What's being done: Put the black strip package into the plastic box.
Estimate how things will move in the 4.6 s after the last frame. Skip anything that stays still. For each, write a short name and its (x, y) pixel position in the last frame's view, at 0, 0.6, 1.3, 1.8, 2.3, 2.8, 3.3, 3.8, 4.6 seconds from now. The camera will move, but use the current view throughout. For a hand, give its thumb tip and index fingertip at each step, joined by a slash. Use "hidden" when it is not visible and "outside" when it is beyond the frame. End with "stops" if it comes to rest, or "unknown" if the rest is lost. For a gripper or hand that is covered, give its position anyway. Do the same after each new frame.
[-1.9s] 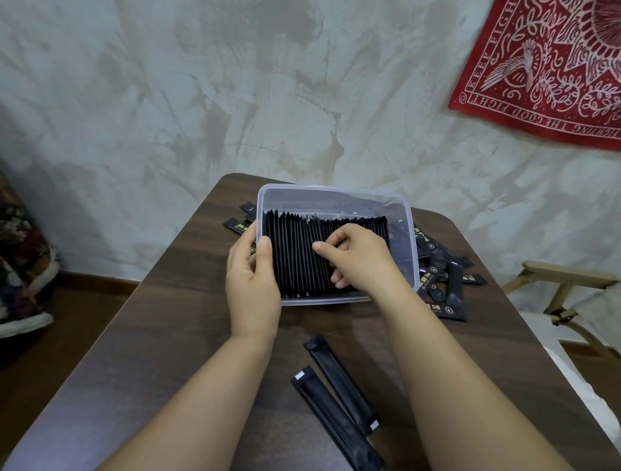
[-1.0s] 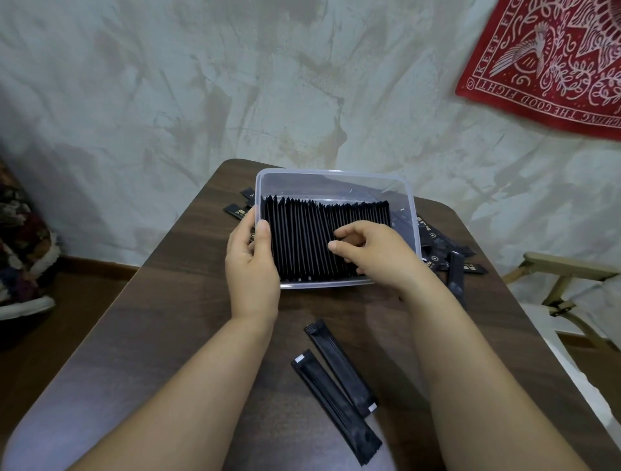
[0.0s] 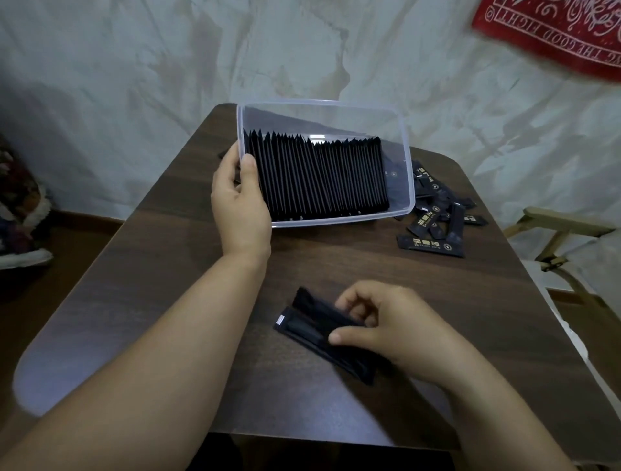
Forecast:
clear plastic box: (325, 163) (326, 166) (333, 170) (334, 171) (318, 163) (303, 155) (288, 146) (264, 137) (283, 143)
pair of black strip packets: (330, 335) (337, 290) (339, 176) (333, 182) hidden hidden hidden hidden hidden
left hand: (241, 157)/(244, 135) (243, 158)/(246, 137) (249, 160)/(251, 136) (249, 160)/(249, 139) (234, 156)/(240, 130) (217, 153)/(219, 132) (204, 146)/(202, 134) (184, 144)/(188, 131) (201, 145)/(191, 135)
right hand: (324, 339)/(334, 319) (326, 305)/(341, 297) (333, 171)/(345, 171) (326, 175)/(333, 177) (405, 161)/(403, 155) (400, 199)/(406, 188) (407, 226)/(400, 208) (366, 257)/(352, 227) (351, 291)/(329, 270)

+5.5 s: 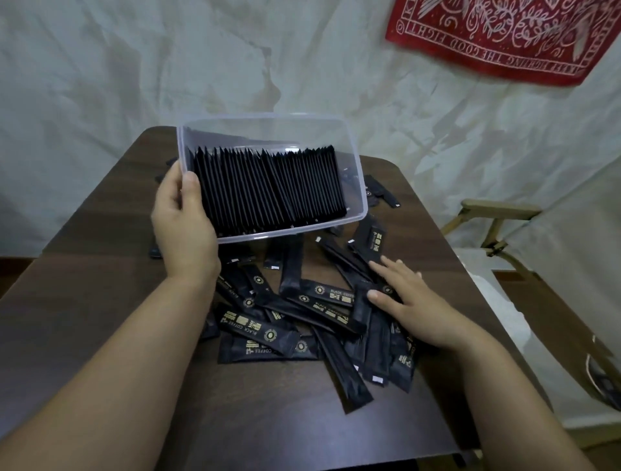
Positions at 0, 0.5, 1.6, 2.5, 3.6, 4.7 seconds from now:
clear plastic box: (272, 177) (265, 175) (284, 185) (287, 185) (281, 184) (280, 186)
black coffee strip packet: (354, 264) (353, 280) (354, 256) (302, 198) hidden hidden
small bunch of black strip packets: (400, 352) (400, 370) (394, 370) (394, 370) (394, 370) (397, 319)
bunch of black coffee strip packets: (315, 306) (314, 323) stops
left hand: (182, 173)/(182, 151) (178, 177)/(181, 154) (202, 181)/(205, 158) (203, 180)/(204, 161) (200, 180)/(200, 158) (201, 183)/(206, 162)
right hand: (366, 293)/(365, 260) (334, 283)/(329, 251) (337, 273)/(333, 248) (295, 189)/(302, 174) (353, 297)/(357, 266) (375, 311)/(391, 286)

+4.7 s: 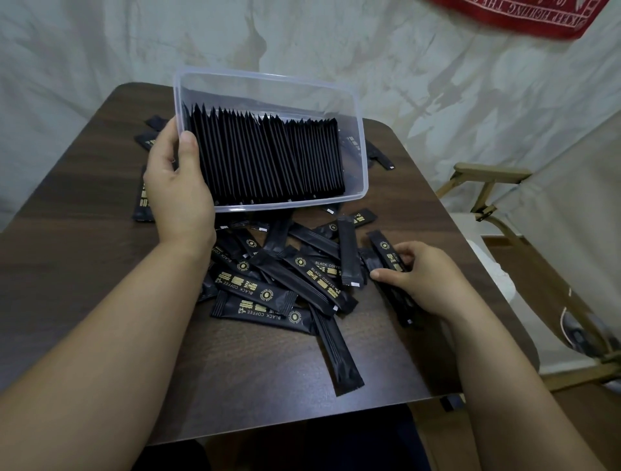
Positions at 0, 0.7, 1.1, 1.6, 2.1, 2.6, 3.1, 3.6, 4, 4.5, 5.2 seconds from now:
small bunch of black strip packets: (393, 277) (419, 258) (377, 243) (349, 126) (327, 127) (322, 154) (315, 155) (317, 155) (312, 160) hidden hidden
right hand: (371, 269)/(387, 246) (394, 240)/(393, 234) (349, 242)/(354, 239) (331, 104)/(334, 103) (308, 109)/(314, 101) (304, 141)/(318, 131) (297, 141)/(317, 123) (313, 136)/(315, 129) (313, 140)/(310, 129) (276, 157)/(309, 143) (286, 162)/(308, 149)

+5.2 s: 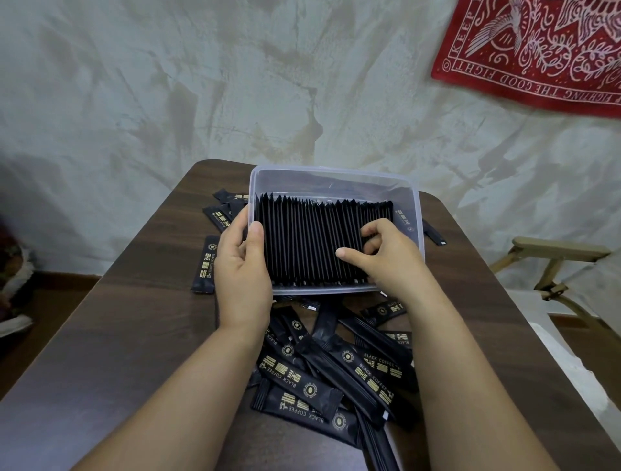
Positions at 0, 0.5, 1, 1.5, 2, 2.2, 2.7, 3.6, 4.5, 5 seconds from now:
clear plastic box: (335, 231) (328, 227) (300, 209) (299, 212) (306, 216) (307, 217) (295, 212) (305, 218) (312, 222) (313, 223)
bunch of black coffee strip packets: (363, 370) (363, 370) (363, 370) (368, 352) (368, 353) (367, 350) (371, 326) (410, 261) (406, 269) (383, 294)
black coffee strip packet: (307, 413) (307, 413) (307, 413) (309, 377) (312, 388) stops
black coffee strip packet: (298, 382) (298, 382) (298, 382) (303, 345) (311, 327) (320, 321) (316, 310) (351, 289) (351, 299) (343, 308)
left hand: (252, 223)/(254, 199) (243, 223)/(244, 197) (214, 212)/(215, 189) (214, 216)/(213, 194) (223, 217)/(224, 197) (222, 217)/(225, 196) (212, 214)/(212, 194) (221, 216)/(223, 194) (229, 219)/(234, 196) (229, 219)/(233, 197)
right hand: (337, 245)/(359, 231) (352, 231)/(354, 227) (357, 300)/(359, 287) (329, 378)/(330, 301) (321, 353)/(331, 301) (330, 350)/(337, 301) (360, 342)/(351, 298) (384, 268)/(400, 232) (378, 267)/(402, 237) (350, 295)/(362, 275)

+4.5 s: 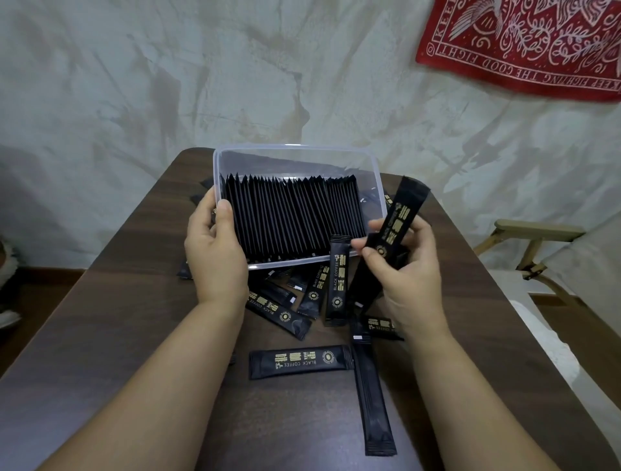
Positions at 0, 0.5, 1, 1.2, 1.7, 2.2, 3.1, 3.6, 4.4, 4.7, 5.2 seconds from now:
bunch of black coffee strip packets: (390, 248) (370, 272) (425, 214) (397, 177) (358, 203) (367, 202) (396, 195) (376, 204) (375, 208) (378, 205) (375, 209)
black coffee strip packet: (339, 279) (332, 287) (334, 294) stops
left hand: (217, 203)/(221, 180) (217, 204)/(220, 182) (220, 204)/(224, 181) (225, 203)/(228, 180) (228, 202)/(225, 179) stops
right hand: (363, 247)/(385, 217) (337, 274)/(348, 255) (404, 189)/(413, 186) (375, 161)/(386, 160) (342, 199)/(355, 179) (356, 195)/(362, 192) (377, 175)/(379, 180) (358, 192)/(360, 195) (362, 190)/(362, 190) (364, 188)/(370, 186) (362, 197)/(365, 192)

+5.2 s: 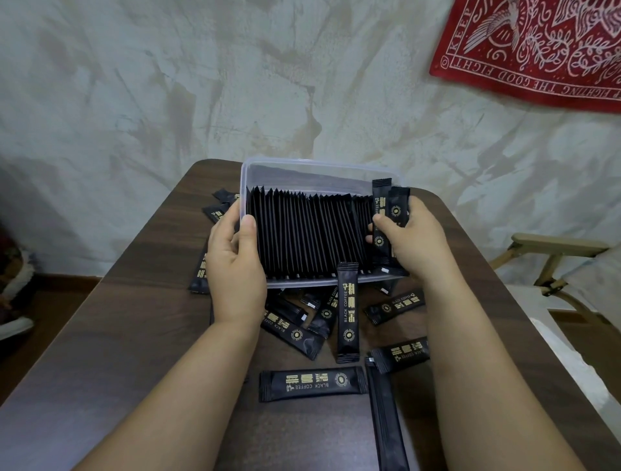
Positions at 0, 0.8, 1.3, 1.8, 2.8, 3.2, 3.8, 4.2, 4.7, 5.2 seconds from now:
clear plastic box: (323, 222) (326, 224) (326, 224) (327, 224) (326, 224) (326, 224) (322, 224) (323, 224) (324, 224) (284, 203)
bunch of black coffee strip packets: (389, 224) (388, 229) (381, 227) (385, 228) (372, 234) (373, 234) (369, 231) hidden hidden hidden
left hand: (245, 216)/(247, 194) (244, 218)/(245, 194) (246, 217)/(245, 192) (245, 217)/(246, 193) (245, 218)/(245, 194) (245, 218)/(246, 195) (242, 218)/(242, 195) (242, 216)/(244, 194) (243, 215)/(244, 194) (197, 208)/(196, 187)
right hand: (376, 212)/(379, 207) (375, 218)/(378, 211) (373, 224)/(377, 210) (385, 216)/(385, 217) (378, 223)/(377, 209) (376, 226)/(379, 211) (369, 219)/(374, 202) (336, 239)/(343, 200) (333, 242)/(335, 203) (357, 282)/(362, 279)

